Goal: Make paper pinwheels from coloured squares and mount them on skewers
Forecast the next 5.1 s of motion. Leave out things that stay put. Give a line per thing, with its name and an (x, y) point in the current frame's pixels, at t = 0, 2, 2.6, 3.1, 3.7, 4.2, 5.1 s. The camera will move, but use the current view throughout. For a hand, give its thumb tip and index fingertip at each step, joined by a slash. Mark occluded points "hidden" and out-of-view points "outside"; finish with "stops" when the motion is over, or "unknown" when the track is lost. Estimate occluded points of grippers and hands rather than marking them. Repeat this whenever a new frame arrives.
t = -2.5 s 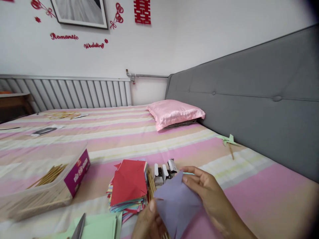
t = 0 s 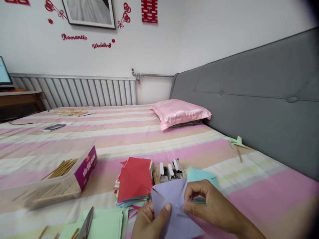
lavender paper square: (174, 208) (171, 207) (169, 205) (157, 200) (160, 200) stops
left hand: (171, 201)/(178, 205) (174, 202)/(175, 199) (172, 199)/(172, 194) (158, 193)/(158, 187) (163, 196)/(161, 188) (166, 196)/(166, 199) (163, 196)/(165, 200)
right hand: (183, 207)/(187, 212) (180, 205)/(177, 176) (178, 200)/(176, 172) (181, 217)/(166, 210) (172, 206)/(172, 216) (172, 198)/(174, 206) (171, 202)/(173, 180)

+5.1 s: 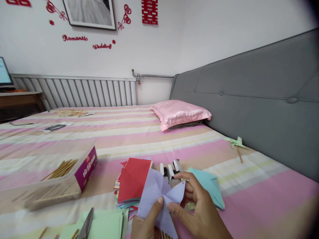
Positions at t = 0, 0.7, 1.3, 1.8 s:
lavender paper square: (160, 200) (169, 203) (176, 212) (167, 208)
left hand: (164, 197)/(166, 201) (173, 201)/(173, 200) unknown
right hand: (171, 203)/(174, 180) (175, 196)/(178, 174) (181, 211)/(176, 179) (179, 193)/(180, 168)

